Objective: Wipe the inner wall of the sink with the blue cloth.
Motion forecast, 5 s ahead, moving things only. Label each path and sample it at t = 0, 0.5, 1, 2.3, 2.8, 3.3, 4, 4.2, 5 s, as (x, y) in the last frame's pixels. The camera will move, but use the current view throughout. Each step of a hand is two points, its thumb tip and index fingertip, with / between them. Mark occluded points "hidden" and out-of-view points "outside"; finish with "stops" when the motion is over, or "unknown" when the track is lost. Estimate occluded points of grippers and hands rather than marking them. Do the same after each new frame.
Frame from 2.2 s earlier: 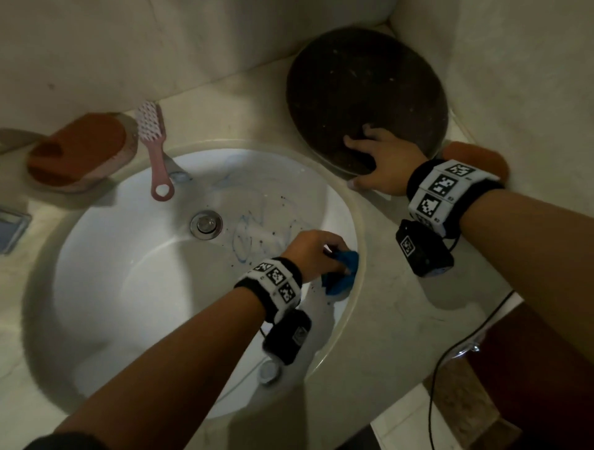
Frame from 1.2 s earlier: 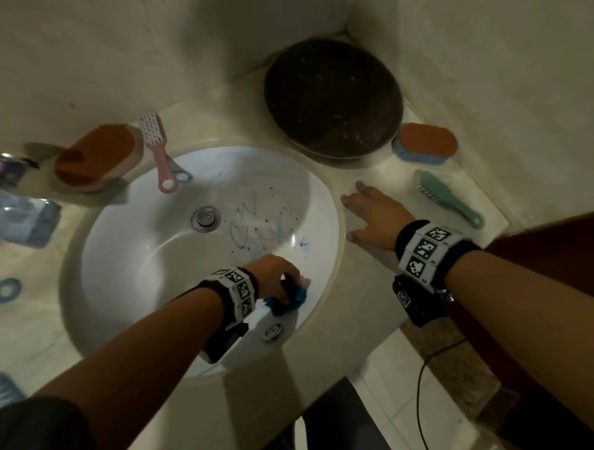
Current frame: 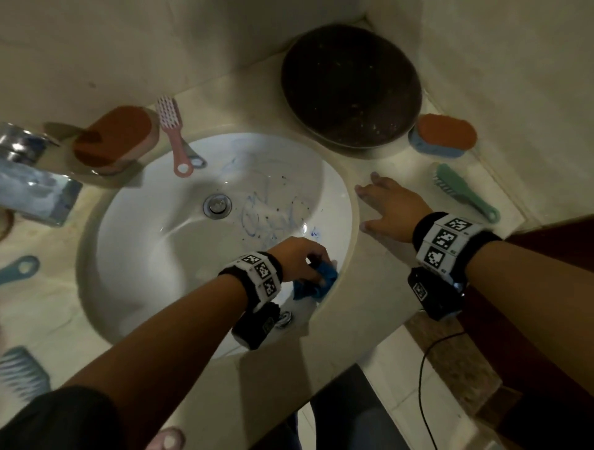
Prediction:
blue cloth: (318, 280) (338, 239) (334, 221) (306, 195) (233, 151) (229, 153) (206, 162) (232, 161) (256, 150)
left hand: (322, 280)/(326, 264) (341, 234)/(341, 221) (332, 211)/(330, 206) (310, 192)/(302, 178) (235, 157)/(217, 144) (227, 155)/(218, 153) (207, 164)/(198, 162) (228, 164)/(220, 164) (255, 149)/(243, 145)
right hand: (361, 225)/(358, 182) (360, 226)/(357, 183) (359, 210)/(355, 163) (359, 198)/(353, 167) (272, 109)/(248, 83) (253, 119)/(226, 92) (254, 125)/(224, 97) stops

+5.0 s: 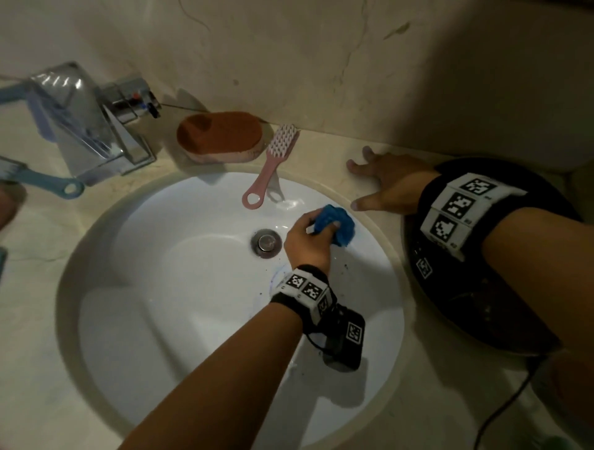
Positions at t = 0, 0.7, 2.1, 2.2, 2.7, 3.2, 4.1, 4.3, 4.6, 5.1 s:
blue cloth: (336, 225) (318, 207) (290, 230) (283, 223) (309, 222) (334, 234) (362, 284) (360, 284) (370, 290) (373, 318)
left hand: (336, 223)/(327, 212) (319, 206)/(310, 203) (280, 228)/(276, 213) (277, 220)/(271, 206) (311, 215)/(297, 210) (337, 228)/(326, 224) (367, 275)/(361, 262) (365, 280)/(365, 266) (370, 291)/(376, 265) (374, 316)/(373, 295)
right hand: (350, 205)/(346, 156) (355, 211)/(345, 158) (352, 209)/(335, 161) (352, 209)/(334, 163) (352, 207)/(335, 163) (351, 207)/(335, 162) (350, 207)/(335, 162) (352, 209)/(341, 165) (401, 288)/(411, 234) (408, 307)/(420, 253)

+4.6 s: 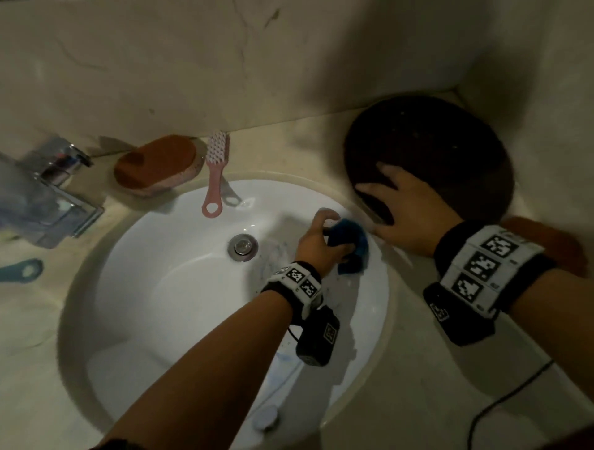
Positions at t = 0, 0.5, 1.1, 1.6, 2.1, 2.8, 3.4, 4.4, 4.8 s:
blue cloth: (348, 244) (360, 266) (357, 311) (337, 308) (339, 320) (368, 341) (351, 351) stops
left hand: (348, 245)/(344, 222) (360, 264)/(352, 247) (357, 304)/(357, 290) (335, 300)/(336, 287) (336, 310)/(342, 300) (363, 338)/(371, 325) (348, 341)/(359, 332) (348, 355)/(362, 337) (349, 352)/(365, 343)
right hand: (369, 228)/(358, 182) (381, 242)/(373, 195) (381, 243)/(373, 194) (382, 242)/(374, 194) (381, 242)/(373, 194) (380, 241)/(372, 193) (381, 242)/(373, 193) (393, 319)/(404, 259) (395, 329)/(403, 257)

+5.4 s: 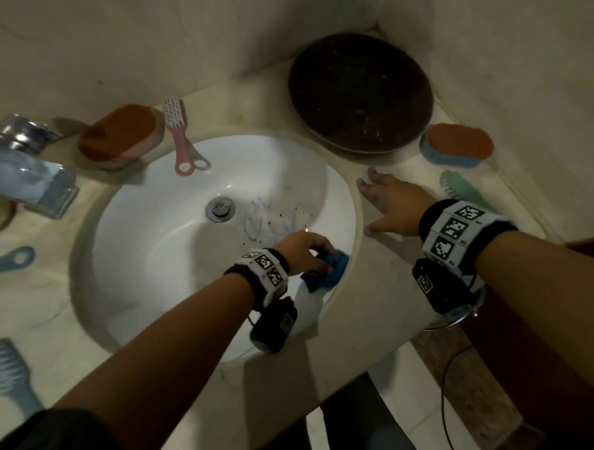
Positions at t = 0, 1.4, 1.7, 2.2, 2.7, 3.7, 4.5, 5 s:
blue cloth: (328, 271) (278, 207) (261, 235) (256, 215) (256, 193) (234, 231) (229, 333) (242, 319)
left hand: (327, 267)/(333, 256) (270, 230)/(244, 199) (235, 225)/(227, 224) (224, 233)/(221, 188) (240, 228)/(221, 216) (229, 282)/(188, 260) (242, 367)/(114, 361) (242, 382)/(112, 368)
right hand: (364, 231)/(358, 175) (282, 193)/(269, 173) (274, 182)/(247, 171) (282, 159)/(248, 130) (257, 156)/(245, 142) (236, 235)/(221, 204) (240, 333)/(221, 332) (250, 316)/(228, 321)

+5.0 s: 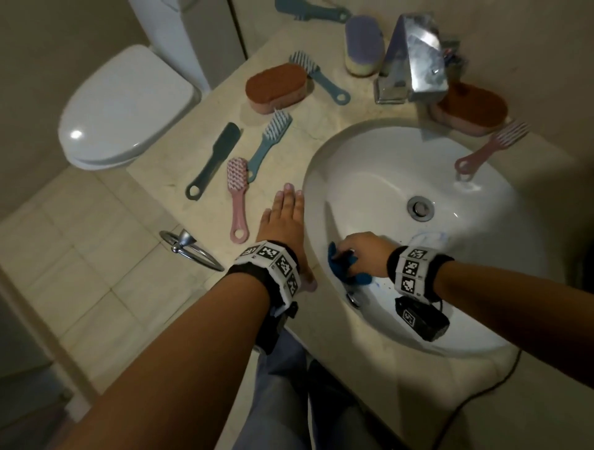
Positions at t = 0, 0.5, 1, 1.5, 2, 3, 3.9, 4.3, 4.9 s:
blue cloth: (344, 265) (358, 264) (366, 257) (369, 262) (370, 266) (385, 298) (383, 252) (389, 229) (366, 258)
right hand: (351, 271)/(338, 254) (359, 268)/(350, 258) (373, 260)/(359, 254) (374, 265)/(362, 261) (376, 274)/(364, 268) (391, 301)/(377, 294) (382, 255)/(371, 245) (385, 240)/(382, 239) (371, 260)/(360, 258)

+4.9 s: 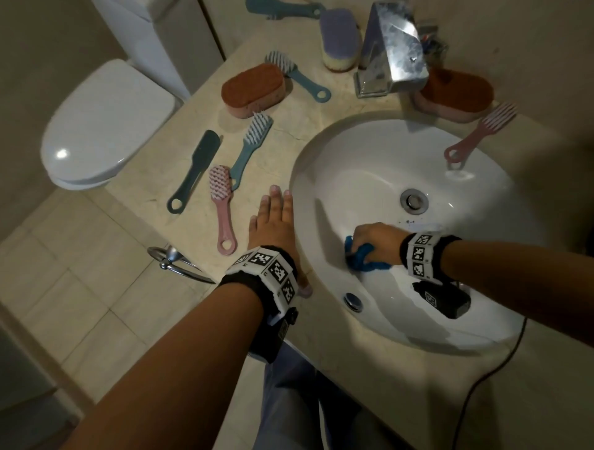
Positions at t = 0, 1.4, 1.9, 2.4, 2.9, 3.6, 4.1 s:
blue cloth: (362, 257) (429, 205) (432, 217) (438, 217) (439, 242) (430, 297) (428, 299)
left hand: (304, 289)/(283, 191) (412, 201)/(422, 194) (405, 197)/(437, 184) (431, 218)/(442, 200) (426, 249)/(451, 233) (430, 300)/(446, 296) (426, 299)/(440, 299)
right hand: (367, 259)/(356, 258) (453, 211)/(452, 209) (441, 228)/(445, 220) (446, 222)/(466, 220) (508, 293)/(530, 276) (513, 332)/(578, 313) (516, 346)/(571, 320)

